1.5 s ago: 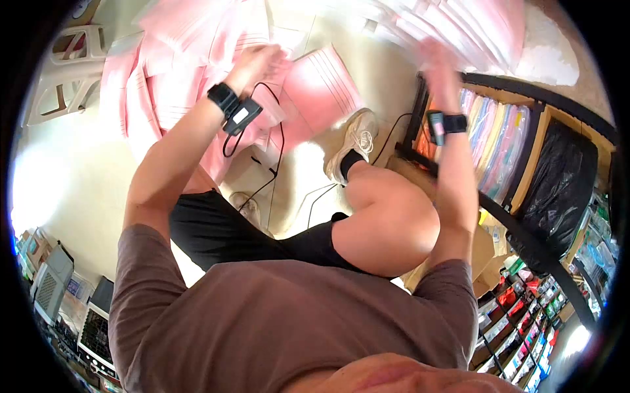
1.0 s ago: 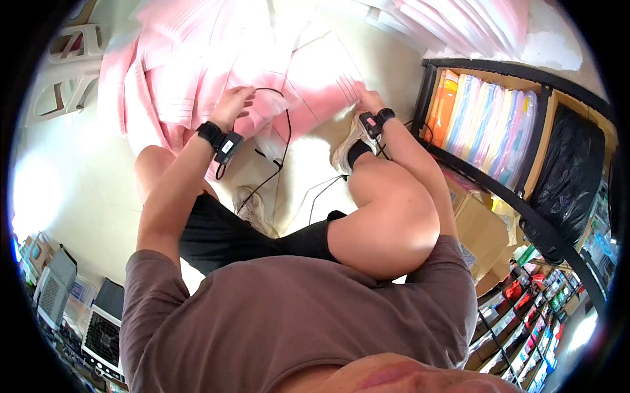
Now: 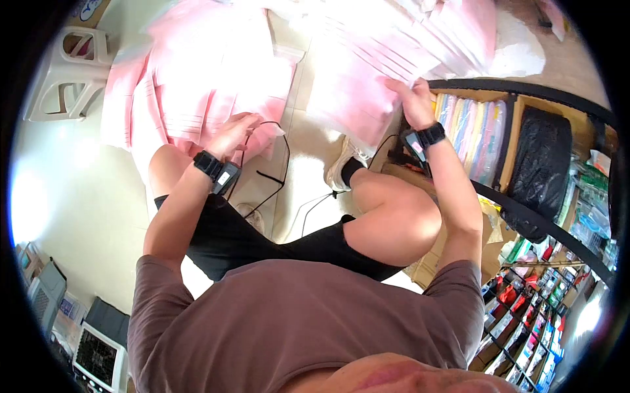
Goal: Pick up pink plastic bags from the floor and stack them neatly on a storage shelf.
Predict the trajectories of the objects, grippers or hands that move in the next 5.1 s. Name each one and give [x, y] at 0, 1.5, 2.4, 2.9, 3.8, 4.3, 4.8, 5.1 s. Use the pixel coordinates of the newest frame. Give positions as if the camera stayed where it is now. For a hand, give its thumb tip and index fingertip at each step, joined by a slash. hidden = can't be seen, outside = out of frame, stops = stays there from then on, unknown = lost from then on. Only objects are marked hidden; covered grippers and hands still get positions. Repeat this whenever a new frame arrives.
pink item in plastic bag: [359, 84] [501, 71] [479, 21] [492, 18] [483, 5] stops
left hand: [254, 115]/[257, 119] [458, 46]/[449, 44] [461, 24]/[447, 24] [470, 23]/[457, 24] [461, 18]/[454, 19] [333, 2]/[340, 12] [183, 88]/[188, 86] [168, 108]/[171, 106]
right hand: [387, 84]/[384, 75] [548, 73]/[544, 78] [480, 29]/[498, 24] [478, 50]/[486, 23] [469, 4]/outside [473, 8]/[469, 10] [308, 99]/[316, 99] [251, 72]/[265, 74]

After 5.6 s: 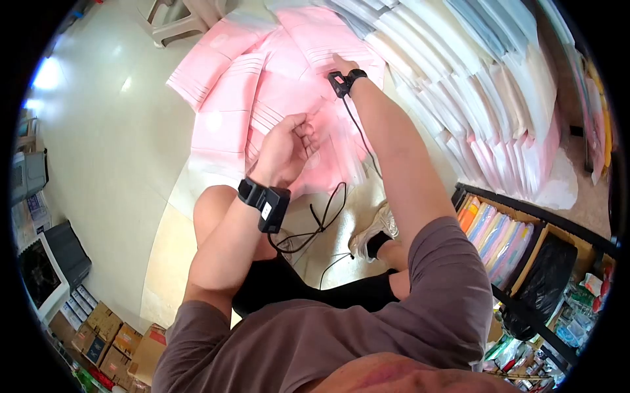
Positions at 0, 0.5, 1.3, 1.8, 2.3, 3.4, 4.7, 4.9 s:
pink item in plastic bag: [323, 41] [336, 58] [471, 144] [486, 187] [489, 182] [541, 190] [558, 167] [555, 165]
left hand: [303, 115]/[310, 120] [294, 103]/[301, 104] [342, 95]/[341, 95] [407, 127]/[411, 130] [445, 121]/[448, 128] [532, 167]/[523, 165] [543, 149]/[535, 150] [544, 148]/[535, 148]
right hand: [332, 58]/[331, 69] [355, 91]/[350, 94] [517, 183]/[503, 159] [549, 219]/[535, 196] [538, 215]/[525, 196] [583, 196]/[582, 190] [539, 198]/[554, 195] [539, 190]/[555, 180]

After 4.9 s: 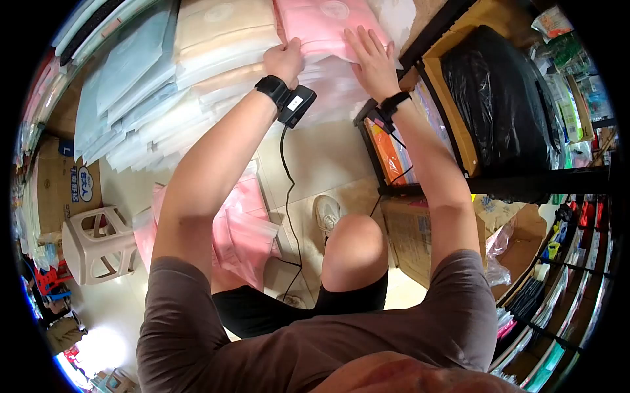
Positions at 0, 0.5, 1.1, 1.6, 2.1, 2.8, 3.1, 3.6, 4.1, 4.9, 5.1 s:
pink item in plastic bag: [183, 213] [183, 213] [183, 213] [183, 213] [183, 213] [183, 213] [183, 213] [176, 216] [187, 198] [181, 203] [180, 205]
left hand: [298, 38]/[300, 50] [271, 80]/[283, 83] [230, 182]/[239, 183] [205, 232]/[212, 231] [193, 223]/[200, 220] [206, 224]/[197, 217] [208, 223]/[197, 215] [188, 211]/[196, 216] [186, 207]/[197, 209] unknown
right hand: [358, 60]/[346, 34] [343, 42]/[332, 20] outside [308, 2]/outside [437, 143]/[392, 157] [312, 113]/[310, 123] [291, 145]/[293, 156] [302, 148]/[306, 157] [331, 123]/[326, 135] unknown

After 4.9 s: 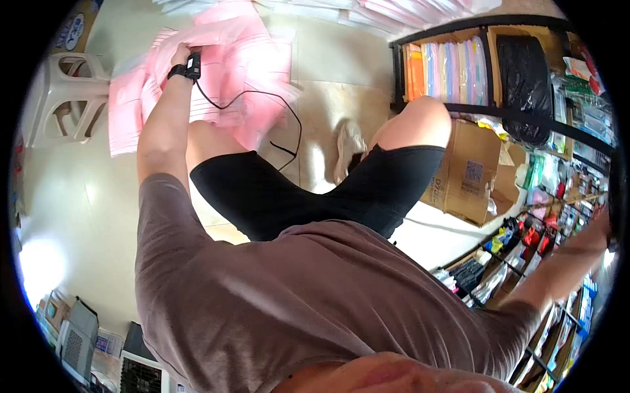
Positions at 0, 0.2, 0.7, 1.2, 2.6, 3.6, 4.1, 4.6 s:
pink item in plastic bag: [211, 34] [213, 31] [295, 42] [387, 25] outside outside outside outside

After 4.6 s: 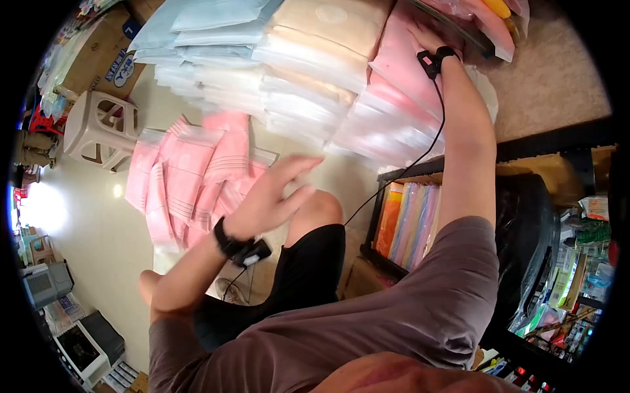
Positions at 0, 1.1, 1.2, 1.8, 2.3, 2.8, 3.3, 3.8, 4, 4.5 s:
pink item in plastic bag: [159, 208] [159, 208] [159, 208] [159, 208] [148, 209] [130, 219] [176, 233] [227, 225] [288, 187] [393, 102]
left hand: [309, 189]/[317, 161] [235, 144]/[241, 129] [186, 164]/[193, 156] [167, 202]/[151, 206] [165, 218]/[166, 222] [128, 207]/[133, 212] [176, 223]/[174, 223] [184, 196]/[184, 176] [211, 179]/[229, 168] [329, 99]/[332, 95]
right hand: [404, 21]/[414, 15] [409, 29]/[407, 25] [385, 37]/[380, 30] [264, 162]/[255, 167] [245, 172]/[238, 174] [236, 168]/[228, 172] [193, 200]/[190, 196] [274, 201]/[274, 187] [364, 171]/[359, 156] [453, 104]/[442, 100]

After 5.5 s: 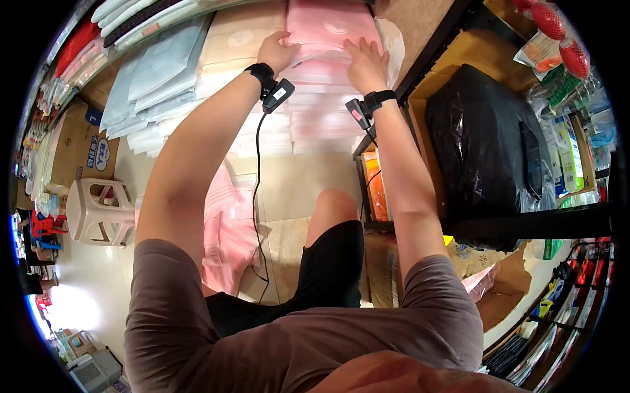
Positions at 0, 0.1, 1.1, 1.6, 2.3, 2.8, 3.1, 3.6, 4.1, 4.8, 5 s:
pink item in plastic bag: [145, 237] [145, 237] [145, 237] [145, 237] [146, 239] [133, 241] [162, 223] [200, 153] [292, 98] [335, 37] [337, 35]
left hand: [297, 47]/[288, 36] [297, 49]/[289, 36] [151, 223]/[156, 222] [152, 264]/[160, 268] [146, 262]/[150, 259] [109, 261]/[112, 248] [112, 241]/[120, 224] [140, 184]/[150, 157] [236, 115]/[248, 100] [300, 45]/[305, 43] [300, 41]/[304, 42]
right hand: [355, 63]/[347, 42] [340, 73]/[337, 44] [251, 142]/[245, 147] [233, 184]/[233, 188] [226, 189]/[226, 193] [225, 178]/[226, 182] [210, 190]/[207, 182] [231, 162]/[230, 149] [332, 82]/[329, 80] [338, 88]/[348, 50] [341, 70]/[337, 42]

